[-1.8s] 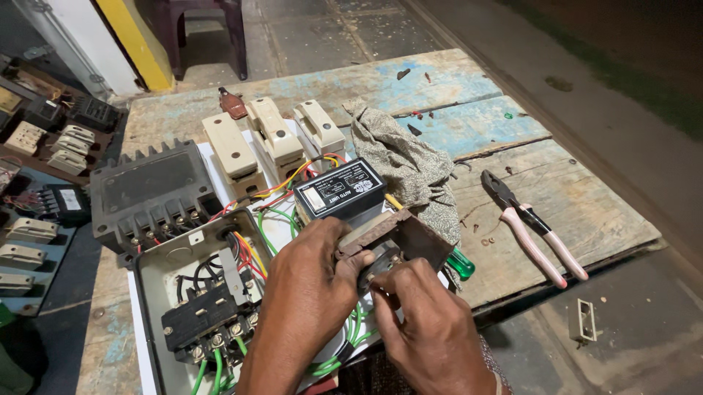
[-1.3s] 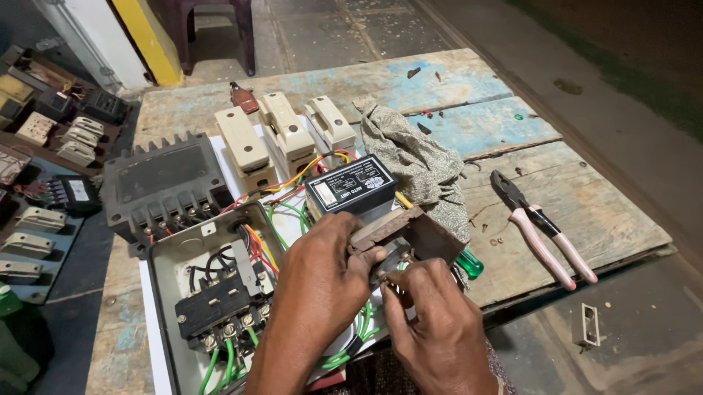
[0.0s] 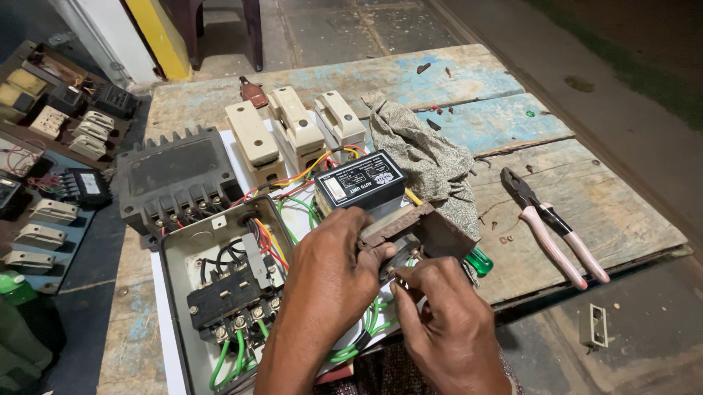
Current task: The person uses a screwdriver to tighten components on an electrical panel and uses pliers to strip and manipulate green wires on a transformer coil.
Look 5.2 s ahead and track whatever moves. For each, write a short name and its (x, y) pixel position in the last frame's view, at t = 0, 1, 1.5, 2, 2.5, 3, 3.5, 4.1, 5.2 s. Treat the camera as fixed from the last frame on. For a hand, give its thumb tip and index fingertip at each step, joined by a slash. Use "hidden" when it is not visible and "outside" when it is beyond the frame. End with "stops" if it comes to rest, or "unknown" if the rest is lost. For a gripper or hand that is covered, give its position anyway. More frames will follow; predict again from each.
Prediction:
small brass nut: (393, 273) (393, 273) (393, 271) (393, 272) (393, 271) (395, 275) (394, 273) (393, 273) (505, 251)
right hand: (397, 288)/(403, 272) (396, 288)/(403, 273) (399, 285)/(404, 272) (399, 286)/(407, 270) (399, 286)/(405, 271) (399, 286)/(409, 273) (400, 287)/(408, 275) (399, 286)/(409, 275) (506, 261)/(507, 256)

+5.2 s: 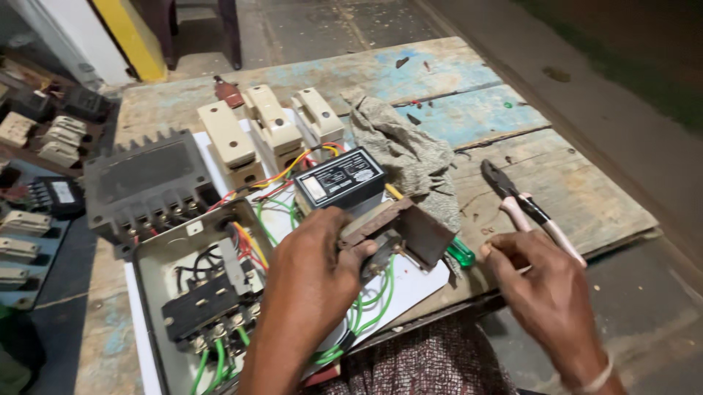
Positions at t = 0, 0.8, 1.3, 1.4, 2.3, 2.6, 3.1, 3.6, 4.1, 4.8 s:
small brass washer: hidden hidden hidden hidden hidden hidden hidden (376, 273) (487, 255) (488, 237)
right hand: (488, 255)/(490, 250) (433, 280)/(432, 265) (381, 288)/(380, 257) (382, 292)/(379, 259) (379, 285)/(382, 265) (380, 284)/(386, 272) (381, 286)/(389, 271) (384, 286)/(391, 272) (486, 264)/(489, 256) (432, 277)/(430, 269)

